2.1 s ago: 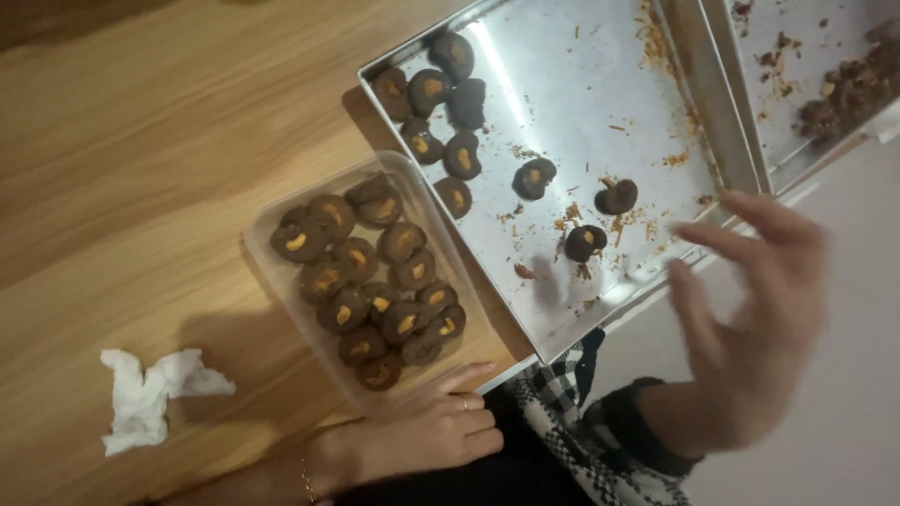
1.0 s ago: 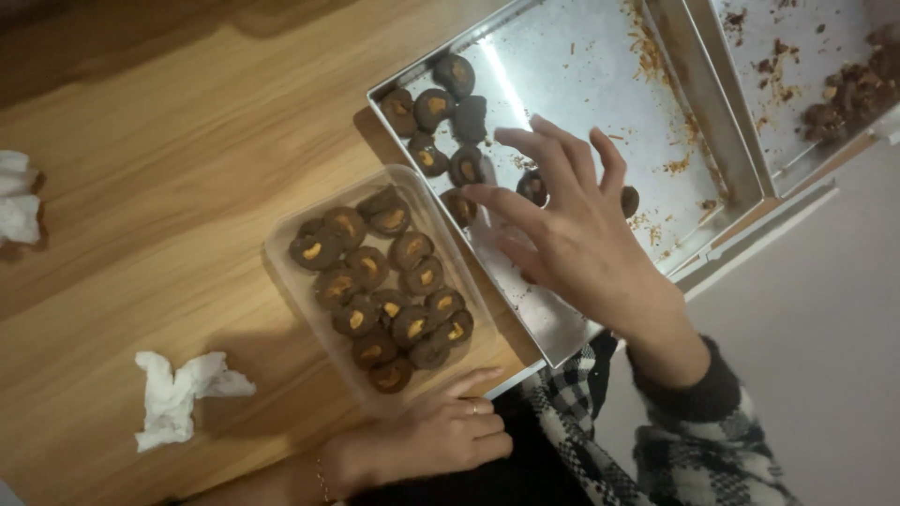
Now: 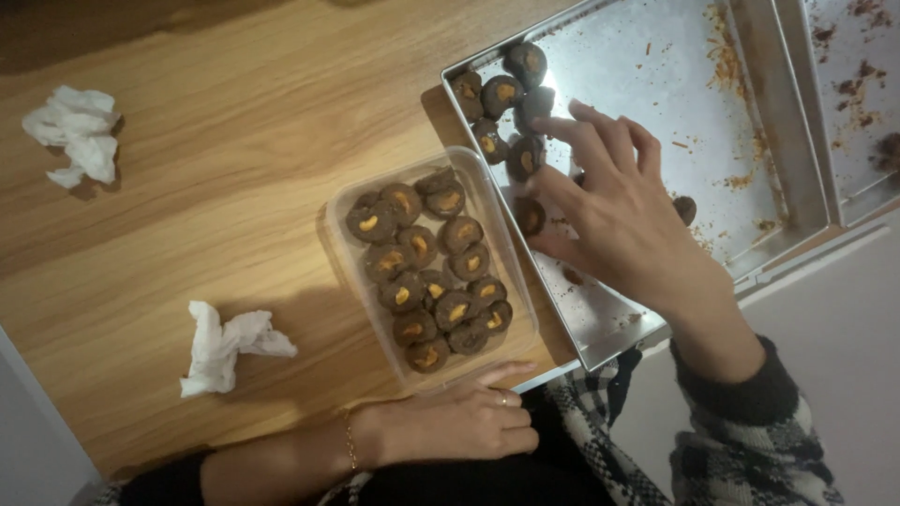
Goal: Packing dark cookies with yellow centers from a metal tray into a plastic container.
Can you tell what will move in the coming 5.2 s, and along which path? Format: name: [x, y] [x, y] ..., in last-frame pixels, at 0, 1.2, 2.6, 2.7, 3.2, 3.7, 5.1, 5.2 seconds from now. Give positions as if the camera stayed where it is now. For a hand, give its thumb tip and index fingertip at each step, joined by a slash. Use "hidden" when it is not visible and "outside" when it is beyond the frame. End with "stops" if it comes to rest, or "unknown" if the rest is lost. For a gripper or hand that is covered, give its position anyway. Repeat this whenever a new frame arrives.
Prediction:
dark cookie with yellow center: [529, 216] [553, 223] [457, 244] [458, 244] [456, 243] [447, 279] stops
dark cookie with yellow center: [525, 159] [525, 159] [525, 159] [525, 159] [525, 159] [525, 159] [532, 170] [538, 182]
left hand: [516, 411]/[515, 439] [516, 405]/[516, 439] [536, 430]/[519, 440] [536, 429]/[517, 439] [537, 429]/[519, 439] [524, 414]/[514, 440] stops
right hand: [532, 241]/[533, 191] [555, 248]/[551, 208] [476, 283]/[442, 243] [477, 283]/[444, 245] [477, 281]/[446, 246] [643, 162]/[635, 135] [540, 193]/[532, 152] [543, 203]/[541, 156]

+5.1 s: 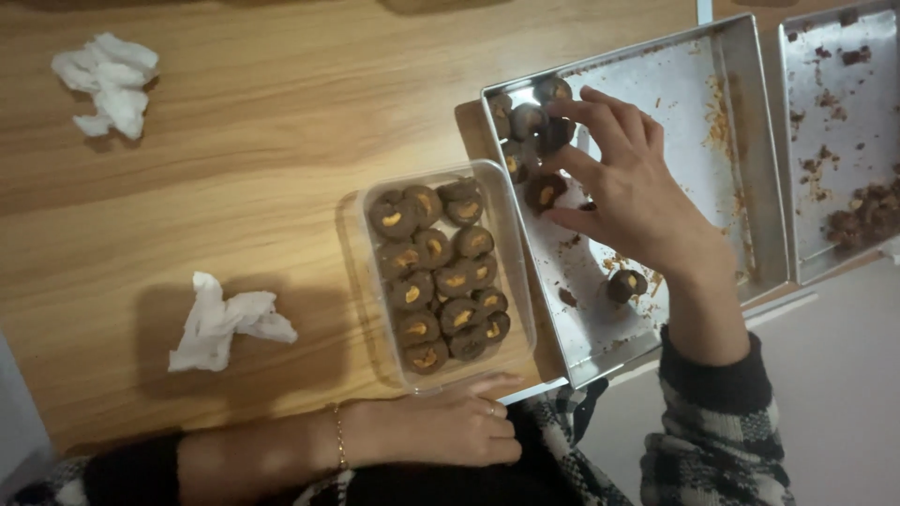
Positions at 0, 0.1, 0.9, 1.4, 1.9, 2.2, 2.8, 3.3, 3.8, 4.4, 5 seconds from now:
dark cookie with yellow center: [546, 191] [550, 203] [449, 247] stops
left hand: [510, 430]/[495, 450] [506, 430]/[497, 450] [514, 435]/[502, 449] [509, 441]/[508, 455] [513, 434]/[494, 453] [516, 439]/[496, 453] [513, 430]/[508, 450] [521, 443]/[499, 454] [522, 453]/[494, 455] [510, 438]/[502, 453] [516, 428]/[506, 448]
right hand: [551, 213]/[551, 174] [552, 223]/[559, 179] [460, 248]/[468, 231] [451, 245]/[457, 232] [453, 251]/[448, 236] [451, 254]/[444, 235] [554, 170]/[500, 170] [656, 187]/[634, 150] [702, 288]/[704, 261] [639, 306]/[635, 270] [620, 304]/[647, 289]

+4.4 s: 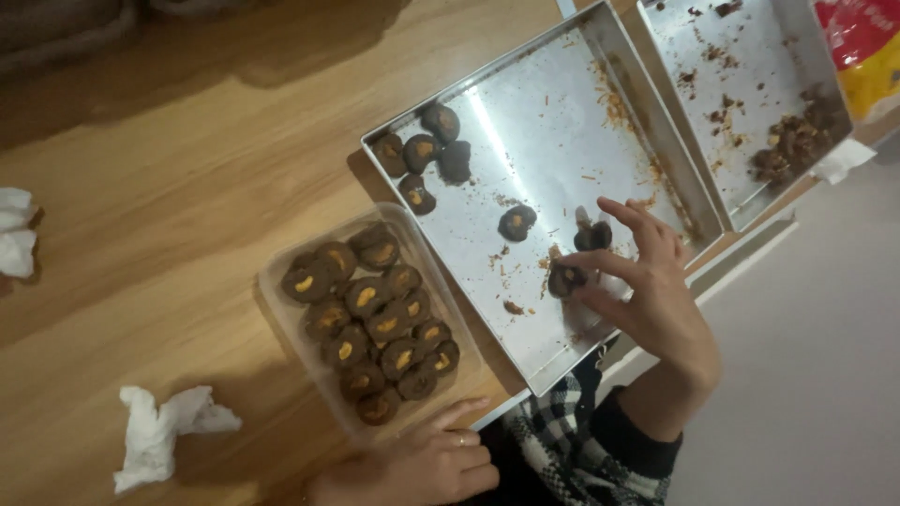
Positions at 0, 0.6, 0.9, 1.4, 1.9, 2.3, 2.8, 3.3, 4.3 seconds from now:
dark cookie with yellow center: [567, 278] [556, 284] [557, 289] [552, 287] [534, 280] [532, 277] [392, 259] [356, 267] [340, 277]
left hand: [481, 463]/[478, 481] [486, 451]/[480, 475] [485, 454]/[474, 480] [472, 445]/[476, 480] [482, 456]/[469, 479] [484, 456]/[476, 476] [497, 466]/[489, 470] [488, 459]/[493, 473] [488, 459]/[492, 474]
right hand: [578, 298]/[561, 265] [558, 300]/[578, 280] [562, 296]/[578, 284] [574, 305]/[559, 275] [551, 310]/[547, 273] [539, 307]/[538, 273] [403, 296]/[393, 251] [367, 278]/[331, 256] [386, 313]/[369, 283]

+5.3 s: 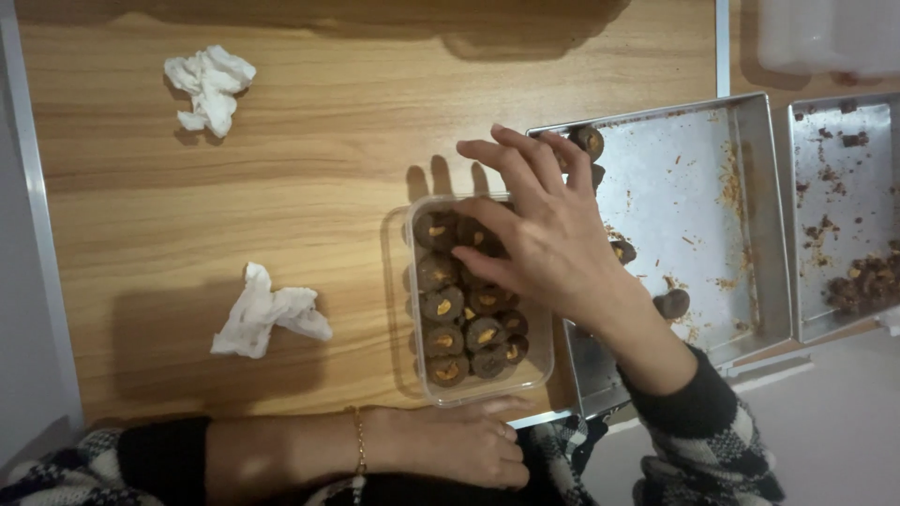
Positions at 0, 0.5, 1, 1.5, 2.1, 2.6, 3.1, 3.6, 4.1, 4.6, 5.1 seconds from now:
dark cookie with yellow center: [622, 252] [622, 252] [622, 252] [622, 252] [622, 252] [622, 252] [613, 261] [608, 272] [621, 292] [620, 307] [537, 337]
right hand: [452, 247]/[466, 209] [449, 242]/[442, 206] [481, 301]/[502, 263] [483, 287]/[490, 250] [555, 255]/[563, 229] [624, 270]/[622, 230] [620, 286]/[614, 249] [606, 292]/[611, 259] [615, 307]/[630, 279] [611, 322]/[636, 305] [534, 341]/[559, 331]

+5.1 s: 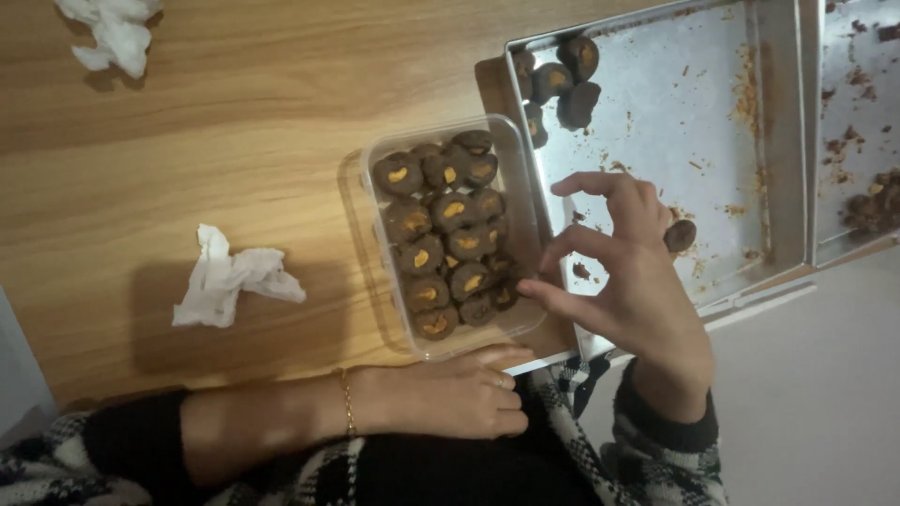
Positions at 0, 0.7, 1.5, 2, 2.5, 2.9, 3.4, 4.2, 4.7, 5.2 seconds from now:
dark cookie with yellow center: [526, 284] [512, 296] stops
dark cookie with yellow center: [679, 236] [679, 236] [679, 236] [679, 236] [682, 239] [684, 247] [632, 239] stops
left hand: [515, 407]/[504, 422] [517, 407]/[507, 420] [519, 401]/[498, 419] [507, 392]/[497, 420] [500, 387]/[503, 420] [500, 384]/[504, 419] [496, 388]/[500, 418] [503, 389]/[497, 418] stops
right hand: [522, 289]/[549, 277] [505, 305]/[532, 285] [519, 292]/[530, 280] [694, 248]/[722, 225] [664, 254]/[697, 232] [670, 260]/[685, 244] [618, 253]/[627, 223] [627, 250]/[634, 235] [617, 254]/[646, 234] [609, 264]/[650, 228]

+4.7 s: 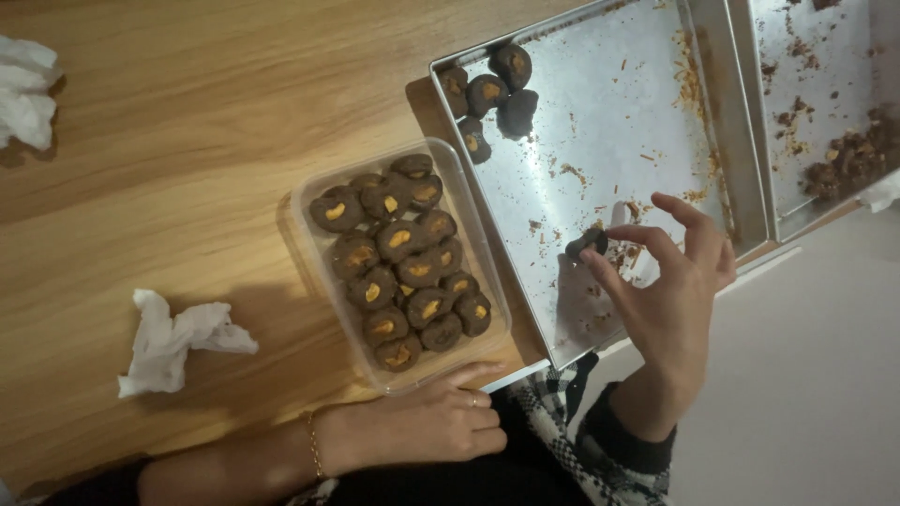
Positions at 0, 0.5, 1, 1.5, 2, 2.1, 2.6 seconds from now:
dark cookie with yellow center: [588, 246] [588, 245] [567, 252] [460, 286] stops
left hand: [492, 413]/[485, 439] [493, 411]/[484, 439] [492, 412]/[482, 438] [499, 426]/[486, 443] stops
right hand: [583, 259]/[609, 237] [577, 270]/[612, 230] [561, 277]/[579, 227] [475, 313]/[448, 266] [479, 306]/[451, 261] [480, 306]/[460, 261] [519, 213]/[508, 180]

